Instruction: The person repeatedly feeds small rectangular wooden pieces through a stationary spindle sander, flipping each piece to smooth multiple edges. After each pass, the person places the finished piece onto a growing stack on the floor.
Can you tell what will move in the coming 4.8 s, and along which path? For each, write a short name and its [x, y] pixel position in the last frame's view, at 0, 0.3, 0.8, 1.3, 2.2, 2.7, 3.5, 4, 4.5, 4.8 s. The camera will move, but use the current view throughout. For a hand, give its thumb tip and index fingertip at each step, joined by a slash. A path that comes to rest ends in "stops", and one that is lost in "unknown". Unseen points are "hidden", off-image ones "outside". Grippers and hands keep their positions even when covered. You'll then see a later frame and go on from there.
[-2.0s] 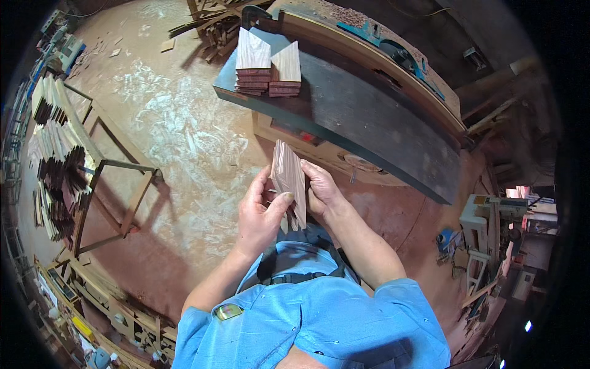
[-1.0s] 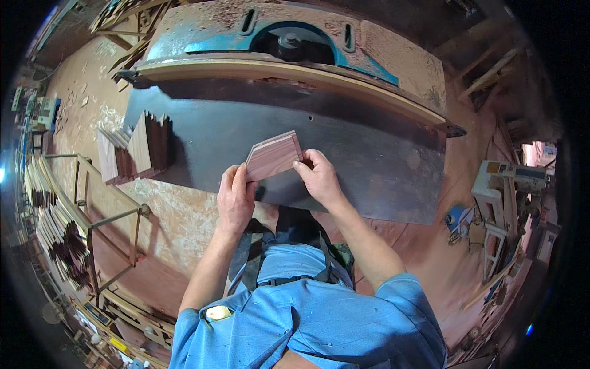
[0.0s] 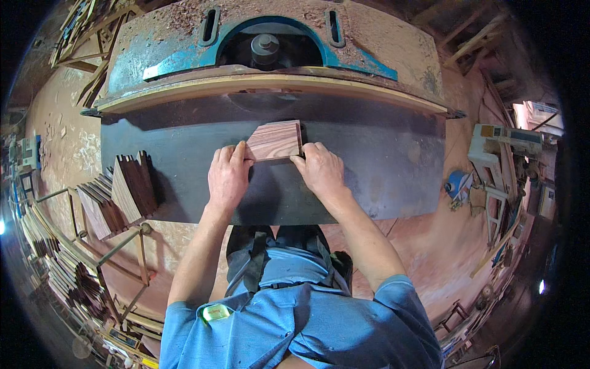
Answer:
angle-cut wooden board: [275, 141] [277, 132] [278, 118] [278, 114] [276, 112] [273, 111] [268, 111] [263, 111] [258, 112] [255, 112]
left hand: [249, 161]/[243, 144] [251, 150]/[243, 140] [252, 135]/[244, 127] [252, 131]/[245, 124] [249, 128]/[243, 122] [244, 127]/[238, 120] [239, 128]/[234, 121] [234, 128]/[228, 122] [229, 128]/[223, 122] [226, 129]/[219, 122]
right hand: [295, 159]/[309, 157] [297, 152]/[312, 150] [298, 136]/[314, 138] [299, 130]/[314, 133] [295, 129]/[310, 130] [291, 127]/[308, 130] [287, 127]/[302, 128] [281, 128]/[296, 129] [277, 128]/[292, 129] [273, 127]/[289, 129]

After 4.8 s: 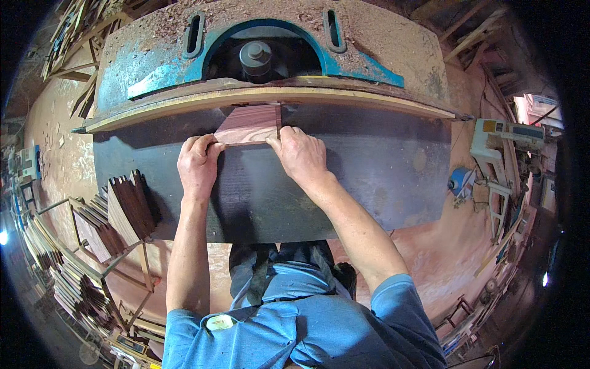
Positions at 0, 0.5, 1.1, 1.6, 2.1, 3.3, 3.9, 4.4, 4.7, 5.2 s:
angle-cut wooden board: [250, 125] [247, 125] [244, 124] [241, 125] [236, 125] [175, 305] [153, 358] [128, 350] [101, 328] [102, 316]
left hand: [220, 144]/[212, 137] [217, 143]/[210, 137] [215, 144]/[207, 139] [213, 145]/[205, 139] [208, 146]/[199, 139] [187, 299]/[175, 301] [168, 348]/[167, 339] [135, 339]/[135, 339] [109, 317]/[110, 324] [105, 305]/[100, 304]
right hand: [270, 140]/[287, 141] [267, 140]/[284, 141] [263, 141]/[281, 140] [262, 142]/[279, 141] [256, 141]/[273, 140] [204, 275]/[192, 261] [163, 344]/[156, 340] [151, 331]/[142, 326] [128, 309]/[122, 304] [135, 296]/[133, 287]

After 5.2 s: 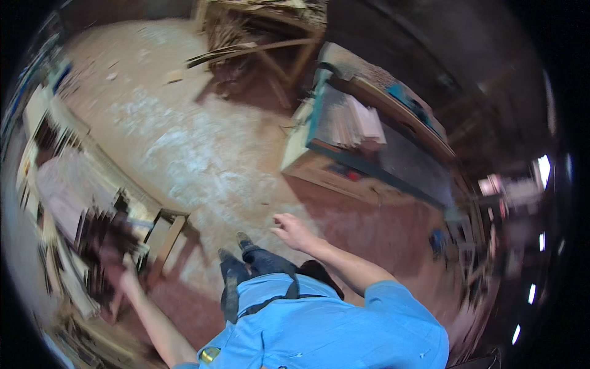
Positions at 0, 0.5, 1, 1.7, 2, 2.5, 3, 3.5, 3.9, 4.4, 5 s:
angle-cut wooden board: [112, 266] [120, 256] hidden hidden hidden hidden hidden hidden hidden hidden hidden
angle-cut wooden board with tan face: [383, 134] [383, 134] [383, 134] [382, 134] [379, 134] [375, 139] [409, 172] [418, 167] [421, 161] [420, 155] [419, 153]
left hand: [123, 252]/[109, 248] [161, 237]/[139, 234] [358, 161]/[353, 141] [396, 163]/[401, 148] [396, 165]/[396, 151] [396, 161]/[395, 148] [406, 169]/[405, 171] [416, 169]/[413, 174] [421, 164]/[419, 168] [421, 157]/[420, 161] [419, 156]/[419, 159]
right hand: [273, 230]/[275, 219] [376, 175]/[382, 167] [377, 156]/[386, 147] [374, 155]/[377, 147] [375, 151]/[372, 151] [385, 144]/[382, 146] [417, 178]/[416, 173] [423, 180]/[425, 177] [426, 173]/[426, 175] [426, 165]/[425, 171] [424, 162]/[423, 170]

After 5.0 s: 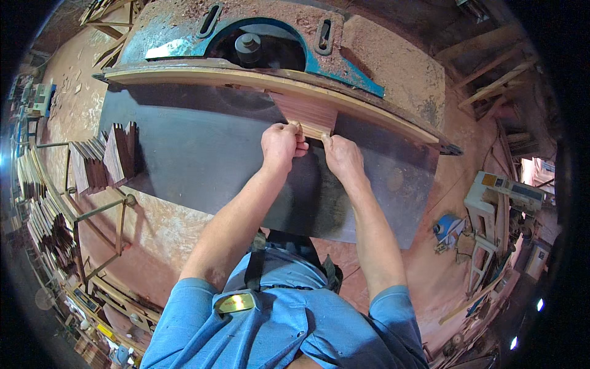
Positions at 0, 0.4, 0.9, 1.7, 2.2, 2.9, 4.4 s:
angle-cut wooden board with tan face: [307, 115] [300, 114] [285, 111] [259, 107] [242, 105] [198, 115] [289, 119]
left hand: [297, 125]/[299, 131] [288, 124]/[290, 129] [272, 119]/[274, 125] [245, 114]/[248, 119] [228, 112]/[232, 115] [185, 121]/[188, 127] [259, 133]/[253, 122]
right hand: [324, 135]/[331, 149] [316, 134]/[324, 147] [300, 130]/[309, 142] [272, 123]/[283, 137] [256, 120]/[266, 134] [221, 137]/[229, 129] [306, 144]/[319, 146]

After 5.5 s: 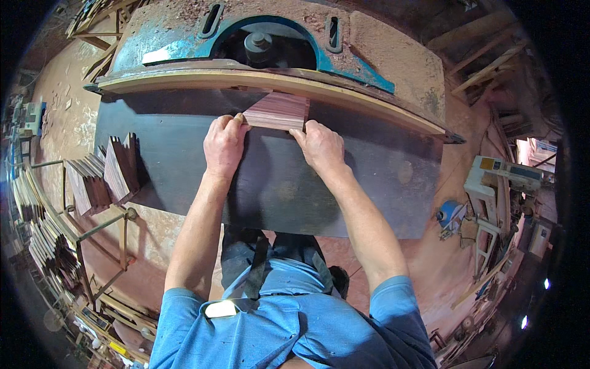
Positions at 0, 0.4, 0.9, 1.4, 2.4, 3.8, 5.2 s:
angle-cut wooden board with tan face: [278, 112] [271, 110] [269, 109] [257, 108] [240, 107] [215, 164] [281, 154]
left hand: [247, 126]/[242, 117] [240, 124]/[234, 116] [237, 124]/[231, 116] [225, 122]/[219, 115] [208, 121]/[203, 113] [188, 188]/[178, 173] [288, 204]/[275, 177]
right hand: [292, 133]/[310, 135] [285, 131]/[303, 134] [282, 132]/[300, 133] [271, 130]/[288, 132] [253, 127]/[271, 128] [237, 182]/[244, 180] [288, 172]/[291, 162]

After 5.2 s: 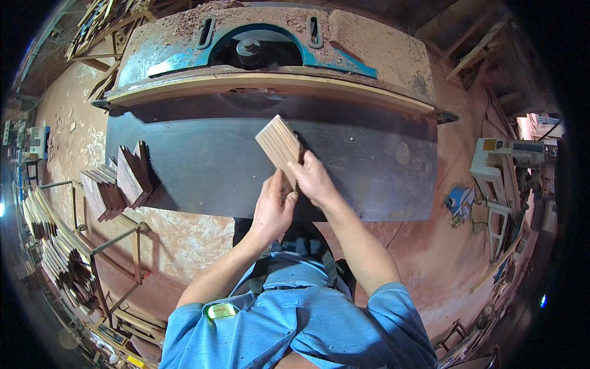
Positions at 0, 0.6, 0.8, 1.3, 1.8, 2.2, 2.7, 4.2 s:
angle-cut wooden board with tan face: [280, 148] [291, 176] [291, 175] [290, 172] [289, 155] [293, 130] [298, 120] [290, 110]
left hand: [291, 193]/[277, 169] [267, 170]/[271, 165] [266, 172]/[270, 166] [267, 171]/[270, 164] [269, 161]/[270, 160] [281, 136]/[264, 152] [278, 126]/[278, 135] [270, 115]/[272, 125]
right hand: [288, 164]/[291, 156] [304, 182]/[304, 153] [306, 180]/[306, 160] [304, 176]/[304, 154] [309, 169]/[315, 153] [323, 156]/[330, 147] [328, 142]/[338, 138] [320, 128]/[330, 127]

